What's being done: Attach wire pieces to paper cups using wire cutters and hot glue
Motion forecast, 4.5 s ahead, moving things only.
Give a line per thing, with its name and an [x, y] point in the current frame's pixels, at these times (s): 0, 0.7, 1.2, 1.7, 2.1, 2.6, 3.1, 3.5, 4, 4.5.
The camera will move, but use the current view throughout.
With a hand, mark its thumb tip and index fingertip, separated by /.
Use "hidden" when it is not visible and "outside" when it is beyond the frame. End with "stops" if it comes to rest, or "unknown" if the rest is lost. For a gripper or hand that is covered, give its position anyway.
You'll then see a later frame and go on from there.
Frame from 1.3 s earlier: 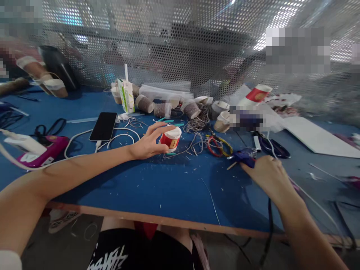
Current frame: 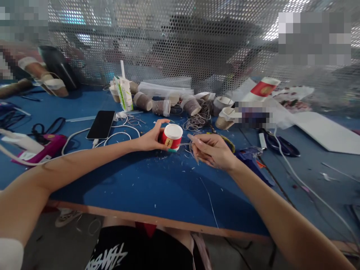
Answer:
left hand: [170, 151]/[172, 123] [167, 167]/[168, 148] [167, 150]/[167, 155] [161, 140]/[160, 145] [162, 137]/[162, 139] [159, 134]/[160, 138] [162, 137]/[161, 140] stops
right hand: [194, 139]/[195, 155] [183, 153]/[186, 165] [183, 151]/[185, 164] [186, 144]/[190, 157] [189, 142]/[190, 148] [193, 140]/[194, 148] [192, 139]/[193, 150] stops

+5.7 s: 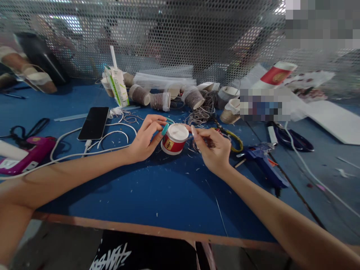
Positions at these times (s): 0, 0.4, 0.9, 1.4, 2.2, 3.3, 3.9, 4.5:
left hand: [164, 131]/[163, 134] [164, 131]/[163, 134] [165, 130]/[164, 134] [164, 130]/[164, 132] [164, 128]/[164, 130] [163, 140]/[169, 125] [160, 150]/[166, 155] [159, 144]/[165, 137]

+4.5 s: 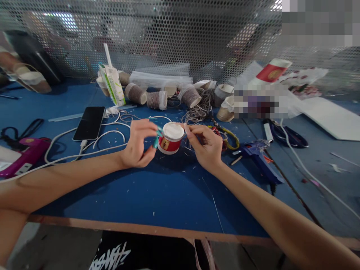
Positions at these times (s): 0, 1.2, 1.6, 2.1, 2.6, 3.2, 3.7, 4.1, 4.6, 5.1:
left hand: [155, 143]/[160, 136] [158, 149]/[176, 130] [159, 148]/[176, 131] [160, 147]/[176, 131] [158, 146]/[176, 130] [166, 155]/[173, 123] [164, 154]/[172, 123] [163, 151]/[173, 124] [164, 147]/[172, 124] [168, 151]/[170, 124]
right hand: [187, 132]/[188, 138] [188, 131]/[186, 136] [188, 131]/[186, 136] [188, 131]/[185, 135] [189, 132]/[187, 134] [181, 145]/[194, 136] [183, 144]/[194, 136] [183, 143]/[193, 137] stops

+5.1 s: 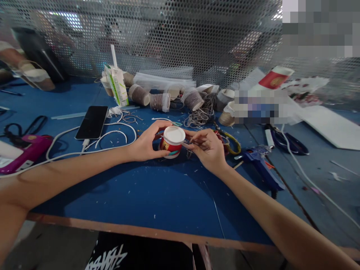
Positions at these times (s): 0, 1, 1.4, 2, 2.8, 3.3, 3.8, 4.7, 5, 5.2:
red and white paper cup: [173, 141] [171, 138] [170, 137] [170, 136] [172, 137] [166, 134] [166, 133] [163, 128] stops
blue hot glue gun: [261, 164] [261, 164] [261, 164] [261, 164] [261, 164] [261, 164] [255, 158] [248, 133] [218, 141] [211, 145]
left hand: [170, 153]/[174, 127] [170, 149]/[169, 118] [169, 150]/[165, 119] [170, 153]/[171, 119] [170, 149]/[173, 119] [169, 153]/[167, 117] [170, 150]/[164, 122] [168, 143]/[163, 122] [169, 141]/[162, 121] [168, 140]/[162, 120]
right hand: [188, 145]/[194, 140] [178, 152]/[189, 138] [174, 152]/[190, 138] [177, 149]/[188, 138] [181, 144]/[192, 136] [198, 131]/[204, 127] [247, 162]/[268, 156] [216, 139]/[214, 146] [198, 145]/[199, 143] [194, 147]/[194, 145]

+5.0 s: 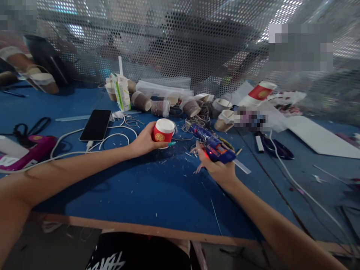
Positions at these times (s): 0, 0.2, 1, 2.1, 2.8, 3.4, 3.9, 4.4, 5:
red and white paper cup: [164, 132] [163, 132] [167, 139] [167, 139] [167, 135] [167, 130] [158, 118] [168, 136] [167, 135]
blue hot glue gun: [214, 145] [208, 148] [234, 140] [239, 137] [232, 141] [218, 147] [223, 146] [218, 148] [211, 150]
left hand: [169, 145]/[163, 126] [169, 144]/[163, 125] [156, 147]/[156, 128] [144, 111]/[145, 110] [165, 152]/[171, 130] [166, 143]/[167, 120] [164, 132]/[153, 111] [172, 150]/[166, 118] [171, 148]/[170, 122]
right hand: [196, 149]/[197, 147] [193, 150]/[193, 149] [212, 138]/[207, 150] [217, 135]/[211, 142] [212, 139]/[207, 148] [201, 150]/[203, 169] [205, 146]/[204, 159] [201, 149]/[202, 169] [194, 152]/[201, 173]

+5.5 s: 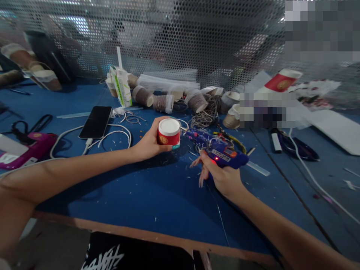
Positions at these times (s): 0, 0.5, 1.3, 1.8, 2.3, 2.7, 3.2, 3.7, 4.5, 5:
blue hot glue gun: [217, 149] [217, 148] [217, 149] [216, 150] [216, 151] [216, 151] [217, 150] [217, 148] [215, 152] [226, 141]
right hand: [195, 150]/[206, 175] [196, 150]/[207, 174] [198, 152]/[207, 174] [196, 154]/[206, 176] [197, 154]/[206, 178] [197, 155]/[206, 180] [198, 154]/[207, 178] [197, 152]/[206, 176] [196, 156]/[205, 180] [209, 145]/[214, 154]

